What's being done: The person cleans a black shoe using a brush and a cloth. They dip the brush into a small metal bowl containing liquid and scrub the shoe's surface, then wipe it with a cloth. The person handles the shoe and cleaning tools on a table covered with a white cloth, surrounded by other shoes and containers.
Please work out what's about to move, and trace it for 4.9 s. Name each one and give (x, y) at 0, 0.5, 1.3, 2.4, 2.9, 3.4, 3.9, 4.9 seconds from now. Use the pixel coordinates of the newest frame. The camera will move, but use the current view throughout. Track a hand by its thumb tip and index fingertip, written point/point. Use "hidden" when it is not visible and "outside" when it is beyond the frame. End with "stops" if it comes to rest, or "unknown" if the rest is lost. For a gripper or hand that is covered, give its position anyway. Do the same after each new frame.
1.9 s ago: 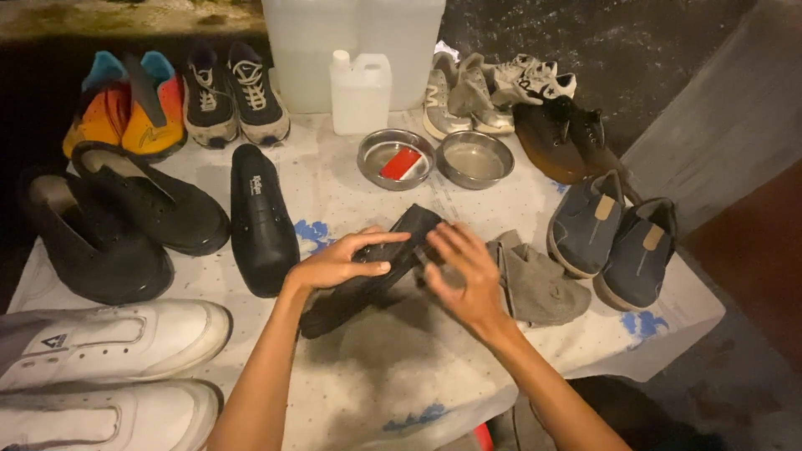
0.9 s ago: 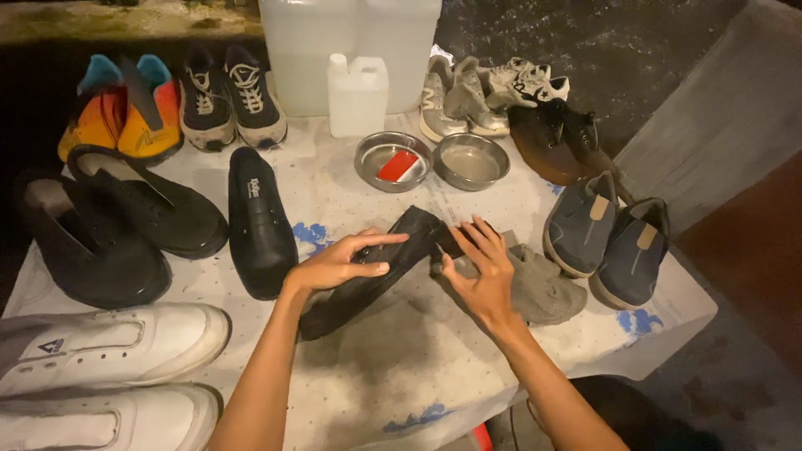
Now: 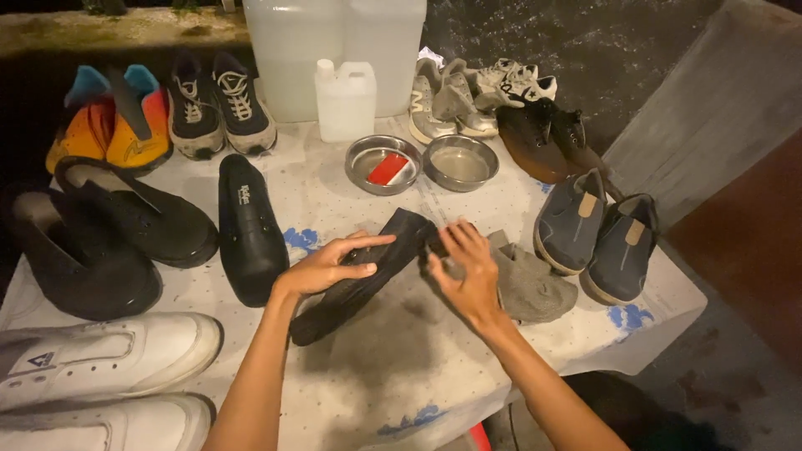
dark-backed scrub brush: (441, 243) (444, 241) (454, 230) (450, 225) (446, 223) (445, 225) (428, 235) (392, 287)
left hand: (382, 270)/(396, 238) (384, 269)/(399, 239) (381, 269)/(398, 240) (383, 271)/(401, 239) (386, 261)/(393, 223) (398, 219)/(399, 200) (394, 244)/(395, 214) (385, 244)/(382, 218)
right hand: (431, 252)/(438, 227) (436, 251)/(441, 225) (445, 237)/(448, 216) (447, 222)/(444, 207) (444, 220)/(435, 205) (443, 220)/(433, 204) (419, 253)/(421, 213) (387, 306)/(385, 271)

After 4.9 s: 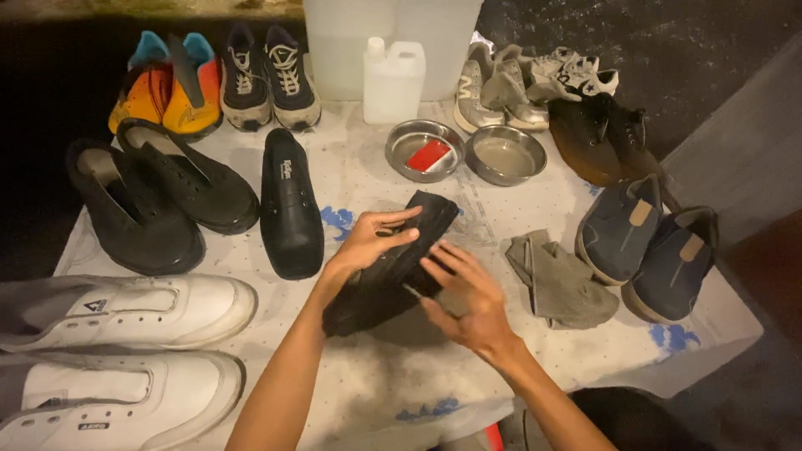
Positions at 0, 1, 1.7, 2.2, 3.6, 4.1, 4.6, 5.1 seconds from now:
black leather shoe: (390, 269) (396, 266) (385, 263) (379, 267) (415, 285) (402, 289) stops
dark-backed scrub brush: (426, 278) (496, 199) (468, 203) (468, 206) (522, 240) (517, 242) (518, 245) (502, 259)
left hand: (422, 233)/(421, 206) (427, 232)/(420, 216) (414, 219)/(413, 210) (409, 221)/(415, 213) (439, 262)/(450, 227) (444, 259)/(454, 227) (445, 263)/(452, 228) (441, 261)/(448, 224)
right hand: (420, 296)/(421, 261) (534, 187)/(494, 179) (477, 195)/(468, 185) (469, 201)/(463, 188) (540, 275)/(508, 217) (480, 289)/(505, 237) (488, 292)/(498, 238) (470, 311)/(480, 256)

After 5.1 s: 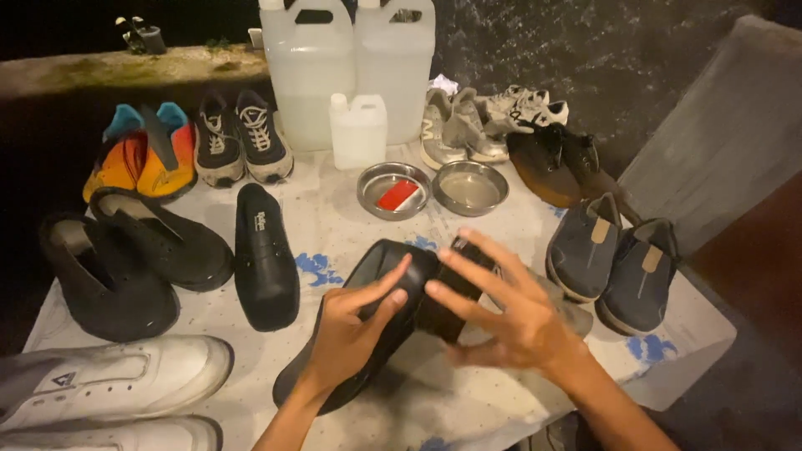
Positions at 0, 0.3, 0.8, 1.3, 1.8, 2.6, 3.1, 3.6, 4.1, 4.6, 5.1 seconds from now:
black leather shoe: (363, 331) (364, 330) (366, 328) (370, 329) (370, 332) (375, 336) (378, 341) (369, 338) stops
dark-backed scrub brush: (456, 288) (461, 286) (456, 294) (444, 314) (463, 303) (486, 245) (463, 249) (457, 255) (450, 252) (465, 269) (465, 242)
left hand: (402, 296)/(407, 260) (399, 291)/(400, 254) (395, 287)/(400, 250) (400, 289)/(406, 252) (402, 293)/(408, 258) (411, 301)/(418, 266) (407, 307)/(413, 272) (384, 299)/(385, 265) (374, 294)/(371, 260) (369, 299)/(367, 264) (373, 301)/(372, 266)
right hand: (434, 342)/(433, 288) (439, 313)/(445, 277) (424, 323)/(447, 288) (420, 363)/(422, 310) (426, 338)/(451, 291) (464, 282)/(467, 238) (463, 272)/(443, 233) (460, 279)/(441, 232) (454, 276)/(431, 230) (469, 304)/(445, 255) (446, 277)/(450, 231)

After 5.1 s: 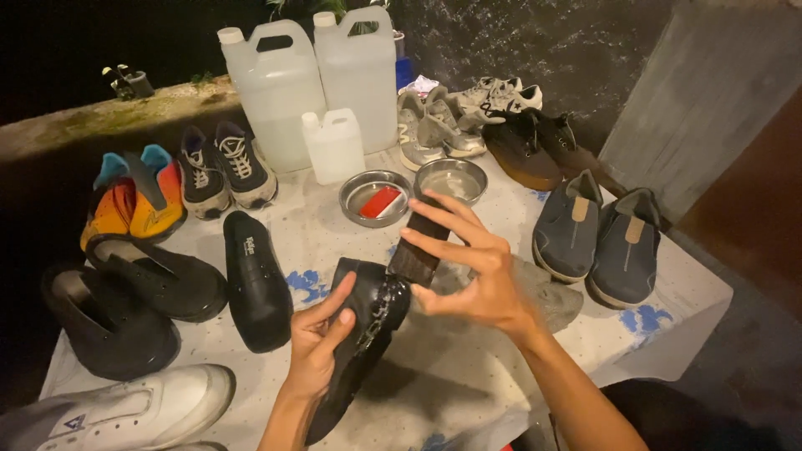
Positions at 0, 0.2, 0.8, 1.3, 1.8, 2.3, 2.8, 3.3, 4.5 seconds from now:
dark-backed scrub brush: (422, 243) (426, 258) (422, 262) (433, 261) (440, 287) (411, 261) (418, 265) stops
left hand: (352, 311)/(349, 277) (336, 307)/(330, 272) (349, 311)/(346, 278) (349, 309)/(347, 276) (352, 310)/(348, 276) (352, 316)/(350, 280) (349, 313)/(349, 276) (354, 314)/(352, 278) (362, 313)/(364, 277)
right hand: (411, 279)/(404, 235) (416, 297)/(411, 248) (413, 289)/(416, 238) (411, 294)/(417, 250) (413, 309)/(434, 268) (409, 280)/(394, 244) (418, 284)/(399, 249) (415, 276)/(402, 241) (422, 286)/(396, 252)

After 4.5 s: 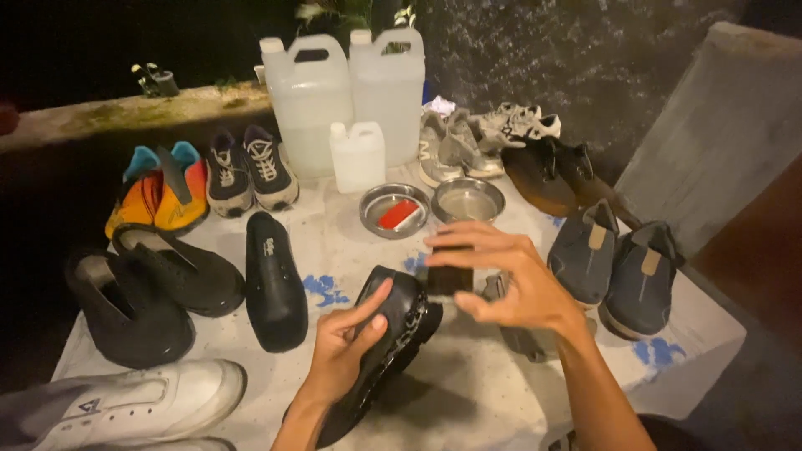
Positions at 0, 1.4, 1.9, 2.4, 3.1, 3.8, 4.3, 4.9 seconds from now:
black leather shoe: (370, 353) (368, 344) (369, 342) (371, 339) (366, 338) (376, 331) (377, 337) (370, 317)
dark-backed scrub brush: (450, 272) (424, 279) (446, 252) (458, 245) (468, 262) stops
grey cloth: (533, 319) (533, 319) (533, 319) (533, 319) (529, 309) (495, 295) (455, 295) (436, 355)
left hand: (383, 319)/(386, 284) (394, 296)/(391, 264) (391, 292)/(388, 265) (388, 295)/(383, 258) (389, 298)/(402, 260) (411, 293)/(407, 248) (416, 294)/(398, 242) (380, 246)/(351, 207)
right hand: (451, 296)/(426, 260) (416, 299)/(413, 264) (474, 245)/(455, 227) (478, 235)/(483, 239) (497, 317)/(511, 278) (552, 282)/(542, 260) (453, 299)/(441, 268) (426, 360)/(426, 327)

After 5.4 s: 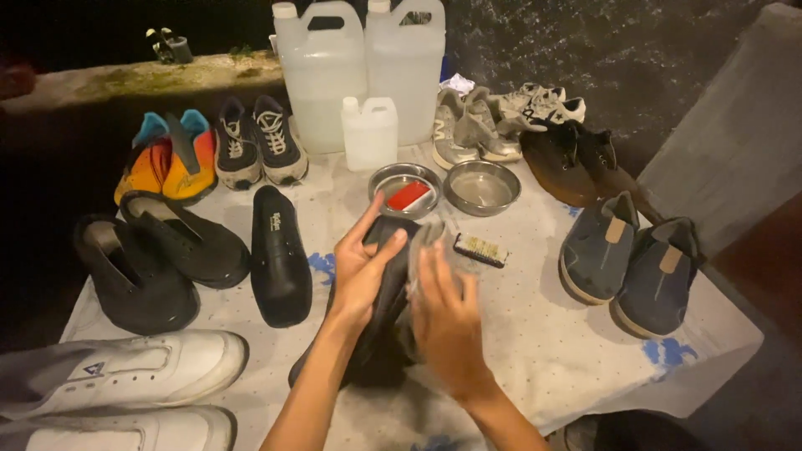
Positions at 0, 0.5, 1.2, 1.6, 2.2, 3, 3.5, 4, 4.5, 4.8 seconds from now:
black leather shoe: (367, 304) (379, 292) (382, 291) (388, 294) (373, 303) (380, 313) stops
dark-backed scrub brush: (480, 251) (480, 251) (480, 251) (483, 251) (497, 247) (402, 284) (397, 282) (400, 280) (405, 294) (398, 286)
grey cloth: (426, 286) (432, 329) (548, 351) (561, 343) stops
left hand: (405, 233)/(381, 192) (410, 224)/(383, 190) (422, 262)/(420, 197) (428, 268)/(422, 208) (397, 298)/(389, 228) (393, 275)/(379, 236) (384, 270)/(375, 237) (395, 271)/(385, 238) (405, 275)/(402, 245) (395, 273)/(387, 237)
right hand: (416, 290)/(423, 251) (436, 330)/(437, 302) (542, 307)/(534, 290) (489, 275)/(505, 231) (506, 251)/(514, 218) (410, 324)/(419, 257) (406, 315)/(403, 264) (404, 311)/(406, 260) (408, 325)/(406, 275) (405, 310)/(408, 267)

